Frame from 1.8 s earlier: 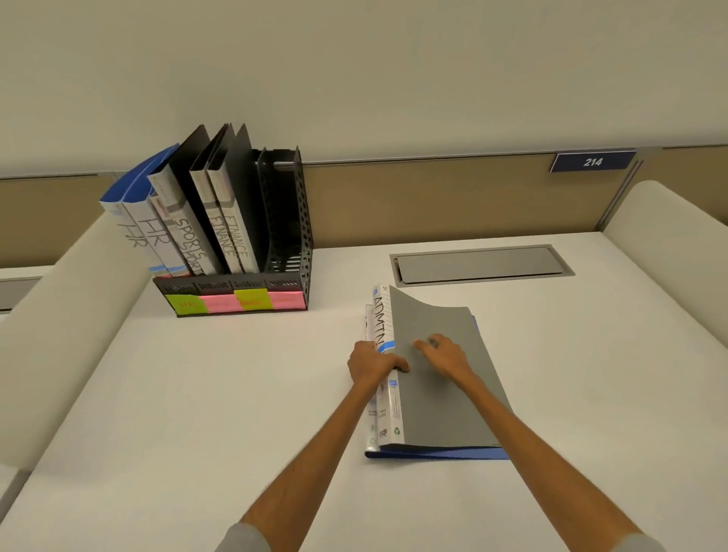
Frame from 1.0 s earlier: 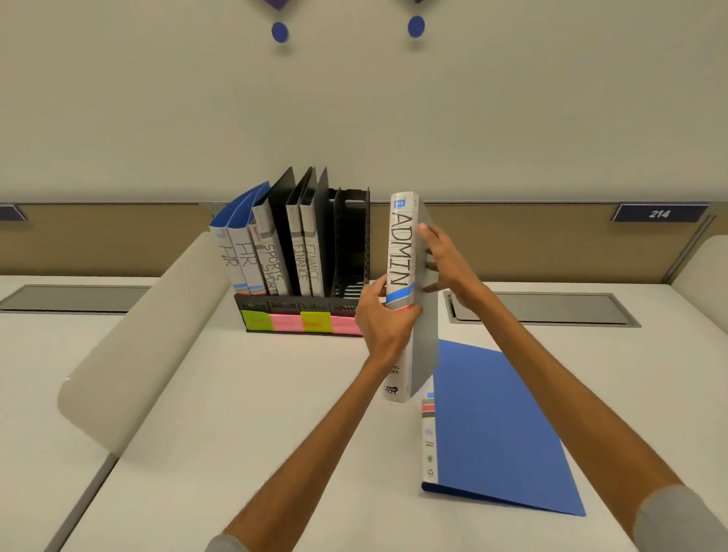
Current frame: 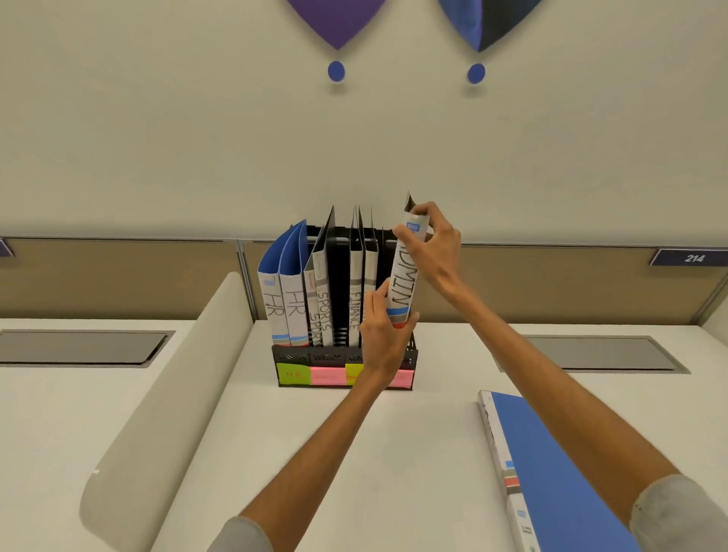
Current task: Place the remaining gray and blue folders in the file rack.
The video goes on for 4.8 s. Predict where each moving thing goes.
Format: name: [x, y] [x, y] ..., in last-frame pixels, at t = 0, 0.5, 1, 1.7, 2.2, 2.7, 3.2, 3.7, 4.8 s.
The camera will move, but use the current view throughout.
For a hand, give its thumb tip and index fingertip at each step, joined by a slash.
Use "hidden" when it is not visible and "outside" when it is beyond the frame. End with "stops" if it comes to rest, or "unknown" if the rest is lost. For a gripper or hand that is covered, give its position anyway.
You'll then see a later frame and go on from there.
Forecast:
left hand: [418, 314]/[388, 285] [403, 345]/[386, 314] [399, 333]/[378, 335] [393, 337]/[381, 339] [397, 337]/[380, 338] [392, 343]/[382, 336] [409, 346]/[380, 334] [402, 339]/[384, 343] [399, 334]/[388, 350]
right hand: [397, 225]/[410, 220] [393, 219]/[409, 210] [386, 221]/[400, 210] [396, 218]/[415, 227] [398, 214]/[413, 223] [412, 222]/[426, 230] [417, 222]/[427, 234] [398, 241]/[398, 210] [375, 241]/[367, 224]

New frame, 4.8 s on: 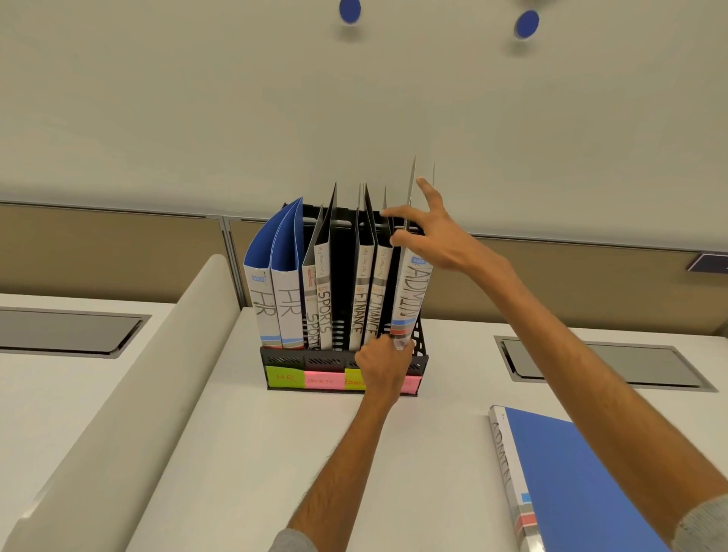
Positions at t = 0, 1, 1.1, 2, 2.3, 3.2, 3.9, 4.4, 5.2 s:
gray ADMIN folder: [412, 273] [406, 284] [407, 284] [411, 271] [427, 253] [420, 264] [423, 264] [414, 271] [403, 296]
left hand: [407, 342]/[394, 361] [412, 350]/[388, 358] [412, 352]/[386, 355] [409, 344]/[385, 328] [410, 335]/[387, 314] [407, 355]/[388, 318] [401, 356]/[387, 319] [410, 350]/[388, 329] [409, 351]/[383, 332]
right hand: [390, 237]/[381, 213] [395, 249]/[377, 231] [399, 246]/[382, 227] [437, 218]/[429, 170] [455, 210]/[445, 167] [457, 196]/[427, 181] [470, 209]/[442, 185] [387, 203]/[389, 178] [392, 243]/[405, 225]

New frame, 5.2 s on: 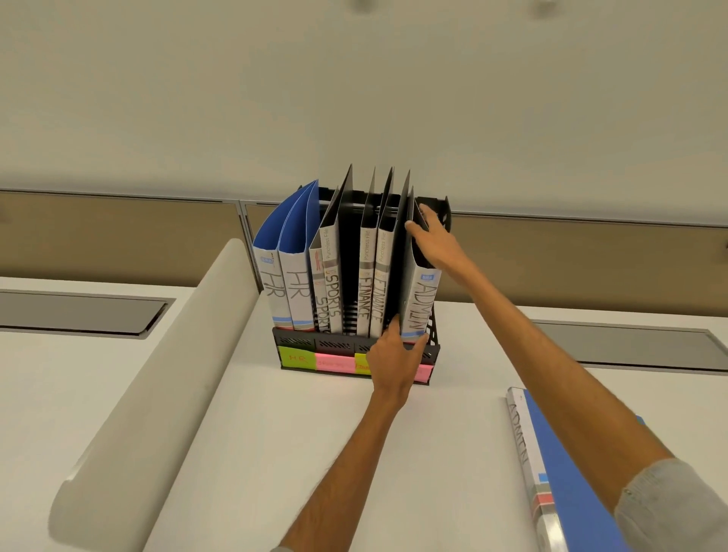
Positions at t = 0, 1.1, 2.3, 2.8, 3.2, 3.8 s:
blue ADMIN folder: [580, 480] [580, 480] [545, 443] [478, 322] [458, 251] [440, 271]
left hand: [425, 332]/[398, 313] [532, 445]/[493, 448] [599, 478]/[550, 442] [560, 381]/[513, 339] [513, 317]/[468, 271] [470, 355]/[433, 326]
right hand: [407, 223]/[421, 204] [581, 427]/[587, 438] [568, 424]/[574, 414] [552, 266]/[548, 239] [481, 221]/[542, 134] [443, 245]/[498, 170]

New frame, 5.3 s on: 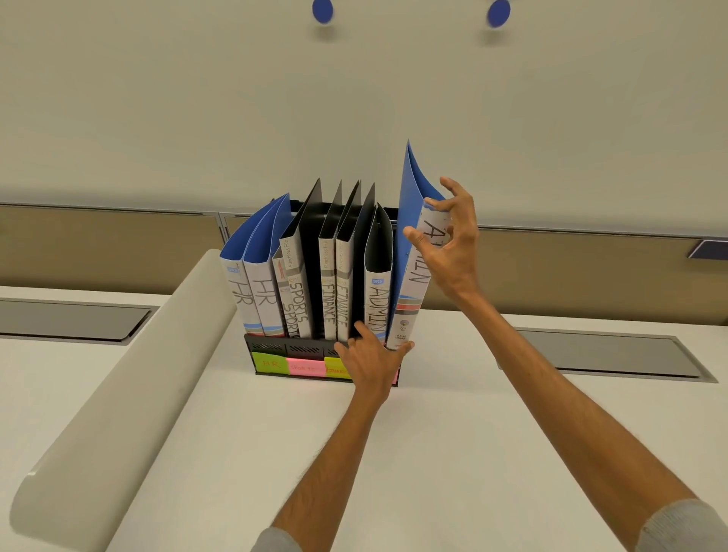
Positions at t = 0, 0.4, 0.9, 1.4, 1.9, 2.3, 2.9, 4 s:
blue ADMIN folder: [416, 256] [418, 256] [429, 239] [421, 245] [430, 242] [435, 239] [407, 255] [402, 256]
left hand: [411, 343]/[358, 330] [409, 341]/[365, 332] [415, 338]/[360, 322] [405, 341]/[364, 328] [410, 337]/[358, 321] [395, 335]/[355, 313] [389, 337]/[356, 316] [402, 330]/[353, 315]
right hand: [408, 224]/[429, 202] [408, 225]/[428, 203] [431, 208]/[452, 190] [420, 220]/[439, 201] [439, 225]/[466, 208] [445, 230]/[475, 214] [392, 236]/[418, 201] [367, 180]/[369, 175]

